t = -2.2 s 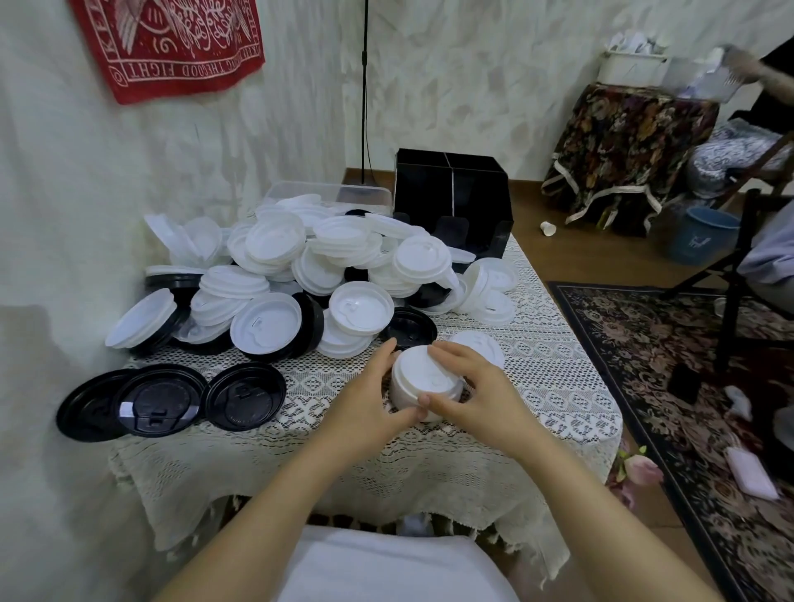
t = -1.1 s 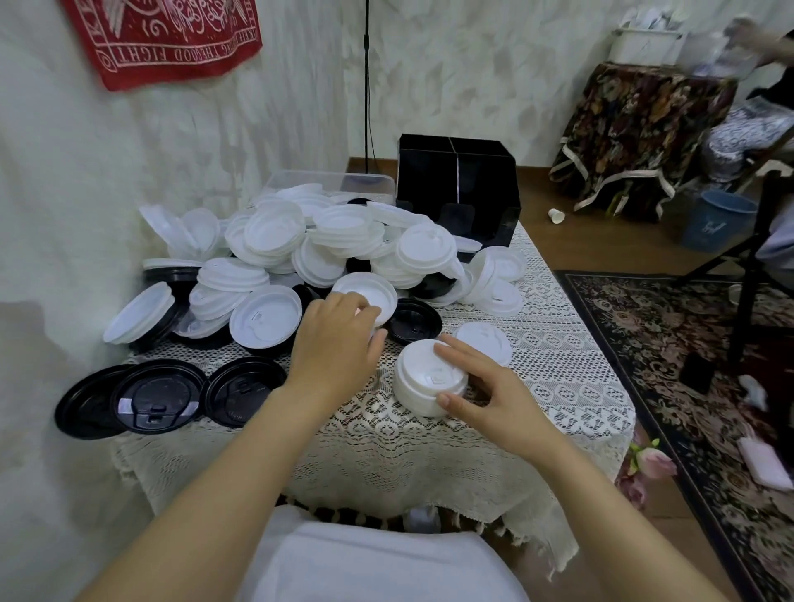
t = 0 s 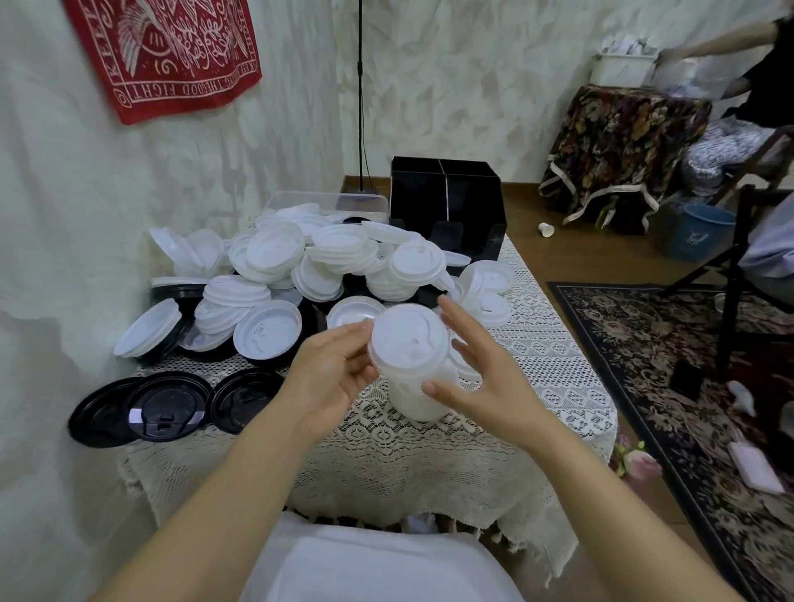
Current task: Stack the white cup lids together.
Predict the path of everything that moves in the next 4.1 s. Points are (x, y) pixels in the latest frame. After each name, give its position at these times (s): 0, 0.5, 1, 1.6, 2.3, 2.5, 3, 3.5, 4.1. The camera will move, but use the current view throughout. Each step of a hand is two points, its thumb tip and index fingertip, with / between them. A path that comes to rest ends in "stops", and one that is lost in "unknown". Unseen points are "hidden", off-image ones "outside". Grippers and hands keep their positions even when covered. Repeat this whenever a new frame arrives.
white cup lid: (408, 340) (475, 342) (425, 371) (423, 373) (423, 372) (424, 371) hidden hidden hidden
white cup lid: (355, 314) (355, 314) (355, 314) (355, 314) (365, 315) (381, 307) (428, 349) (430, 368) (425, 373)
left hand: (374, 323)/(386, 326) (408, 384)/(401, 338) (423, 404)/(399, 337) (426, 403)/(411, 352) (369, 335)/(368, 343) (364, 314)/(371, 311) (390, 334)/(406, 328) (417, 388)/(403, 340) (414, 396)/(401, 348)
right hand: (416, 387)/(436, 302) (457, 375)/(474, 308) (426, 401)/(416, 345) (416, 398)/(412, 348) (422, 403)/(413, 353) (417, 397)/(425, 333) (426, 384)/(433, 310) (428, 396)/(429, 338) (428, 403)/(428, 343)

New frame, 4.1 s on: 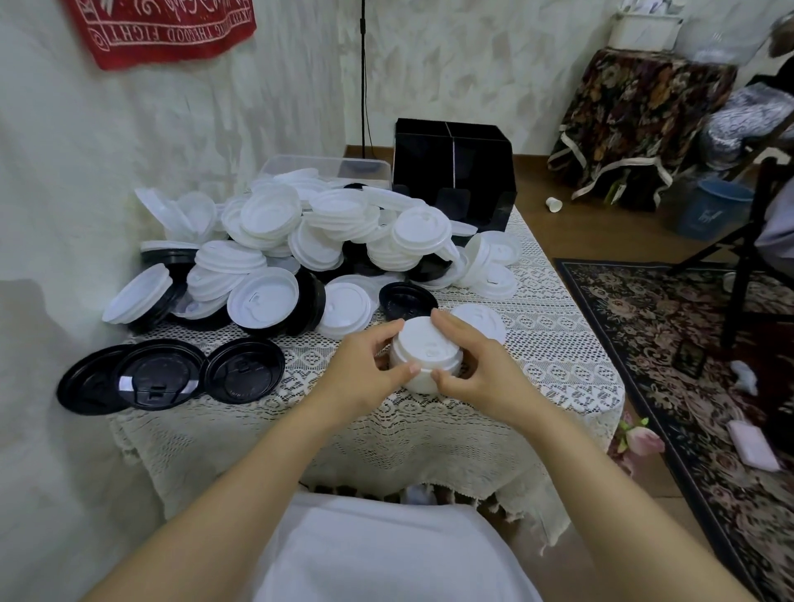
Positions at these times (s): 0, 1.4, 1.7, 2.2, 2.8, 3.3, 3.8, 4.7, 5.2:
white cup lid: (478, 325) (478, 325) (471, 317) (473, 319) (484, 297) (429, 333) (427, 335) (430, 338) (442, 336)
white cup lid: (344, 308) (344, 308) (344, 308) (344, 308) (344, 308) (344, 308) (344, 308) (363, 294) (399, 299)
left hand: (415, 368)/(403, 319) (428, 370)/(407, 315) (429, 370)/(407, 315) (429, 370)/(407, 314) (433, 370)/(407, 313) (433, 378)/(397, 304) (434, 369)/(421, 314) (351, 329)/(366, 276) (422, 318)/(401, 252)
right hand: (430, 375)/(431, 314) (463, 334)/(492, 283) (461, 333)/(470, 284) (451, 334)/(484, 282) (474, 329)/(479, 272) (426, 366)/(417, 306) (421, 376)/(416, 318) (419, 375)/(415, 320) (418, 365)/(449, 276)

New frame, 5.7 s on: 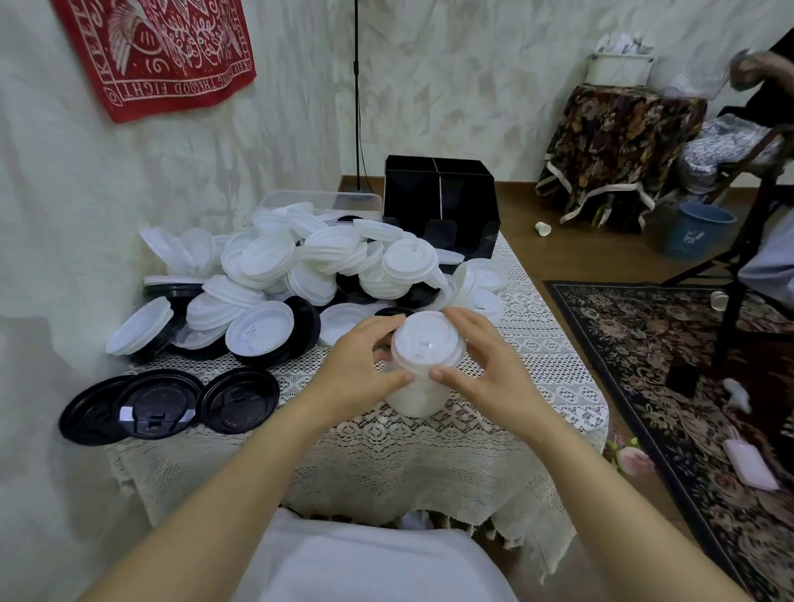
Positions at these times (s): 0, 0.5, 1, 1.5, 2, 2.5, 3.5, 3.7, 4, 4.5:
white cup lid: (428, 343) (423, 354) (420, 362) (418, 365) (418, 364) hidden hidden hidden hidden hidden
white cup lid: (345, 323) (345, 323) (345, 323) (345, 323) (362, 320) (388, 354) (419, 359) stops
left hand: (415, 374)/(412, 310) (407, 376)/(401, 334) (406, 383)/(400, 347) (375, 356)/(384, 336) (352, 327)/(357, 326) (373, 307)/(386, 297) (400, 374)/(402, 333) (401, 375)/(406, 336) (402, 378)/(403, 337) (406, 388)/(405, 340)
right hand: (425, 373)/(441, 306) (434, 377)/(428, 336) (423, 386)/(421, 346) (422, 392)/(419, 353) (428, 385)/(432, 338) (411, 379)/(412, 306) (408, 391)/(415, 336) (407, 396)/(416, 340) (409, 384)/(414, 341) (409, 384)/(416, 341)

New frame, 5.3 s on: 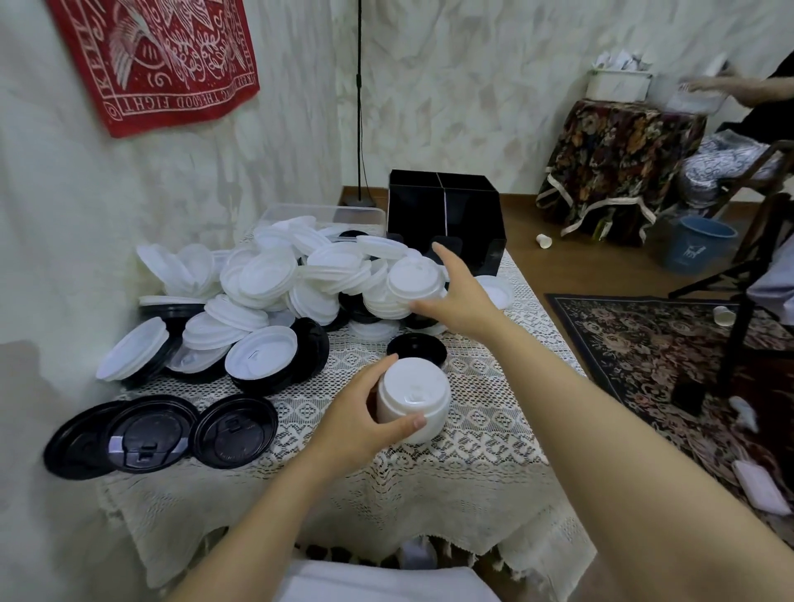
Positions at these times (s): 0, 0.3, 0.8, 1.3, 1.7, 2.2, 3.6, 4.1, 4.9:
white cup lid: (416, 278) (428, 283) (481, 388) (487, 398) (487, 398) (433, 375) (414, 387) stops
white cup lid: (261, 353) (261, 353) (261, 353) (261, 353) (261, 353) (261, 353) (261, 353) (261, 353) (312, 313)
left hand: (429, 421)/(398, 352) (428, 423)/(399, 352) (426, 423)/(397, 353) (426, 423)/(397, 353) (427, 424)/(396, 353) (432, 427)/(398, 356) (407, 409)/(401, 364) (353, 364)/(361, 341) (284, 308)/(291, 308)
right hand: (409, 304)/(434, 246) (412, 307)/(439, 254) (456, 413)/(485, 341) (470, 419)/(485, 348) (485, 429)/(476, 360) (423, 403)/(422, 348) (395, 430)/(399, 369) (399, 430)/(408, 363) (400, 429)/(415, 359)

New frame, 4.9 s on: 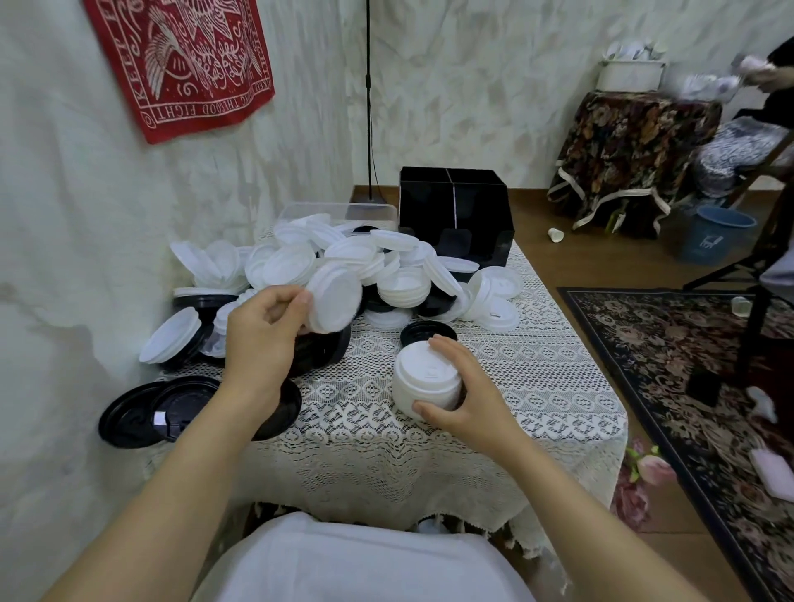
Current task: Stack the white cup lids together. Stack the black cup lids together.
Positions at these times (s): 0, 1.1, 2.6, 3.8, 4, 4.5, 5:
stack of white cup lids: (424, 391) (424, 390) (427, 388) (540, 336) stops
white cup lid: (333, 298) (452, 336) (428, 364) (550, 320) stops
black cup lid: (428, 333) (428, 333) (428, 333) (428, 333) (430, 335) (418, 365) (418, 382)
left hand: (307, 293)/(314, 293) (395, 357)/(400, 320) (418, 383)/(409, 342) (425, 398)/(431, 383) (421, 398)/(430, 384) (432, 398)/(399, 332) (437, 403)/(406, 347)
right hand: (414, 406)/(427, 342) (434, 362)/(455, 302) (407, 422)/(430, 344) (499, 341)/(530, 284) (431, 364)/(427, 331) (441, 367)/(424, 365) (433, 414)/(420, 368)

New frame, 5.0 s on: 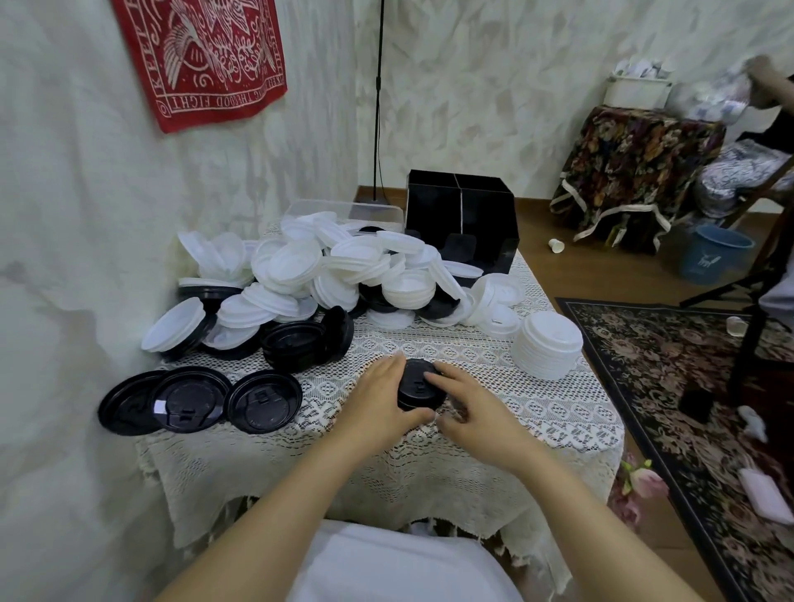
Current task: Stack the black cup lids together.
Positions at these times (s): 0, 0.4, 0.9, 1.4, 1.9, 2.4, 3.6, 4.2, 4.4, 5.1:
black cup lid: (263, 401) (263, 401) (273, 395) (368, 419) (445, 366) (418, 381) stops
black cup lid with white sticker: (191, 398) (191, 398) (191, 398) (191, 398) (191, 398) (191, 398) (193, 392) (294, 373) (328, 359) (353, 353)
black cup lid: (128, 403) (128, 403) (128, 403) (128, 403) (128, 403) (128, 403) (124, 401) (299, 425) (357, 413) (455, 359)
left hand: (436, 405)/(408, 348) (324, 440)/(324, 397) (263, 435)/(294, 406) (361, 387)/(368, 370) (377, 371)/(373, 347) (379, 401)/(380, 370) (142, 453)/(191, 404) (307, 397)/(305, 376) (349, 382)/(340, 362) (367, 369)/(365, 362)
right hand: (433, 416)/(421, 370) (418, 411)/(421, 368) (422, 410)/(423, 368) (409, 432)/(405, 359) (435, 401)/(444, 338) (410, 409)/(408, 360) (410, 406)/(407, 363) (410, 407)/(407, 363) (411, 408)/(408, 360) (442, 379)/(454, 328)

